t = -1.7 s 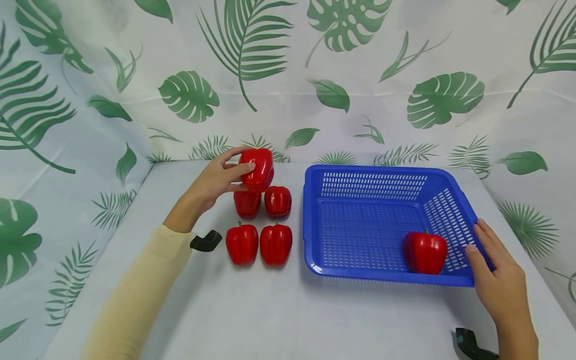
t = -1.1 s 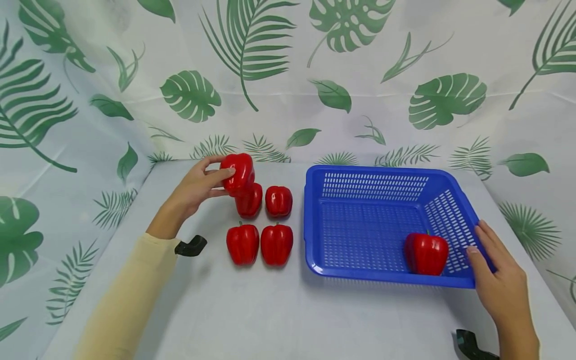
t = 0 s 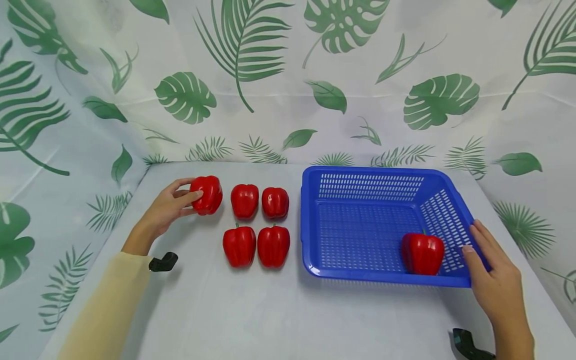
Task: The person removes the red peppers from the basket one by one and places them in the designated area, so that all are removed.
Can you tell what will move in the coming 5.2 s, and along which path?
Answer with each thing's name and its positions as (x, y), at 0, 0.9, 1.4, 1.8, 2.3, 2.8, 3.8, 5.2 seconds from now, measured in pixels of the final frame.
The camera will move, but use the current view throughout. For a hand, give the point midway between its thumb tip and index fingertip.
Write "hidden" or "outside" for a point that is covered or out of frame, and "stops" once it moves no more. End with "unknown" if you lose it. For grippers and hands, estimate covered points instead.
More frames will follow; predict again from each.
red bell pepper: (206, 195) (214, 202) stops
left hand: (210, 185) (217, 192) (217, 191) (210, 172) (222, 149) (257, 136) (323, 136) (390, 162)

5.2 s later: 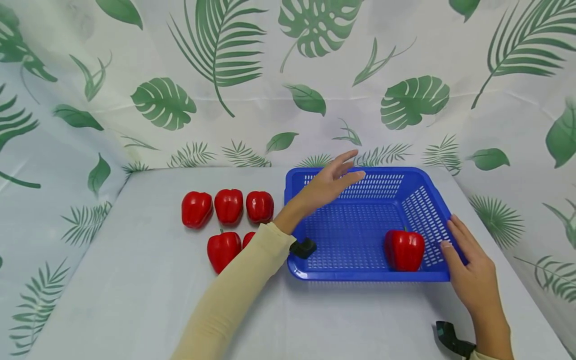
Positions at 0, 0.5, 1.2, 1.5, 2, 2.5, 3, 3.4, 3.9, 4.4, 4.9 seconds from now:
left hand: (369, 162) (385, 173) (410, 189) (418, 201) (418, 218) (419, 238) (415, 244) (414, 241) (411, 240) (416, 236) (418, 230)

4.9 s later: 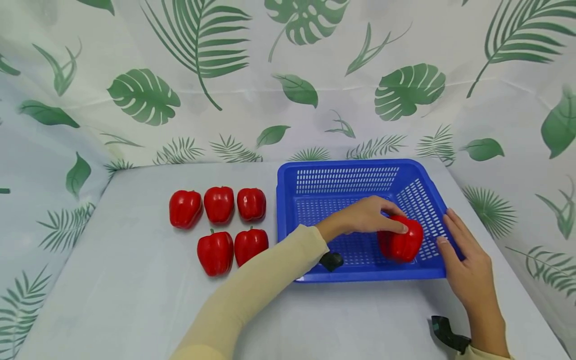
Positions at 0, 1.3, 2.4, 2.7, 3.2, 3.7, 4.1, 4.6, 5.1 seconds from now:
red bell pepper: (401, 239) (384, 221) (344, 205) (332, 202) (306, 198) (283, 196) (258, 197) (236, 201) (211, 210)
left hand: (414, 225) (395, 205) (352, 188) (338, 185) (312, 180) (287, 179) (260, 180) (236, 186) (211, 194)

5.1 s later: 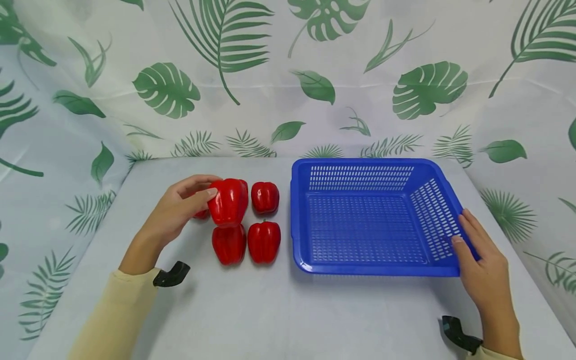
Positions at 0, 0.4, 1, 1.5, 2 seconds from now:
red bell pepper: (228, 202) (209, 209) (190, 223) (187, 238) (191, 243)
left hand: (228, 186) (212, 192) (191, 208) (190, 223) (193, 227)

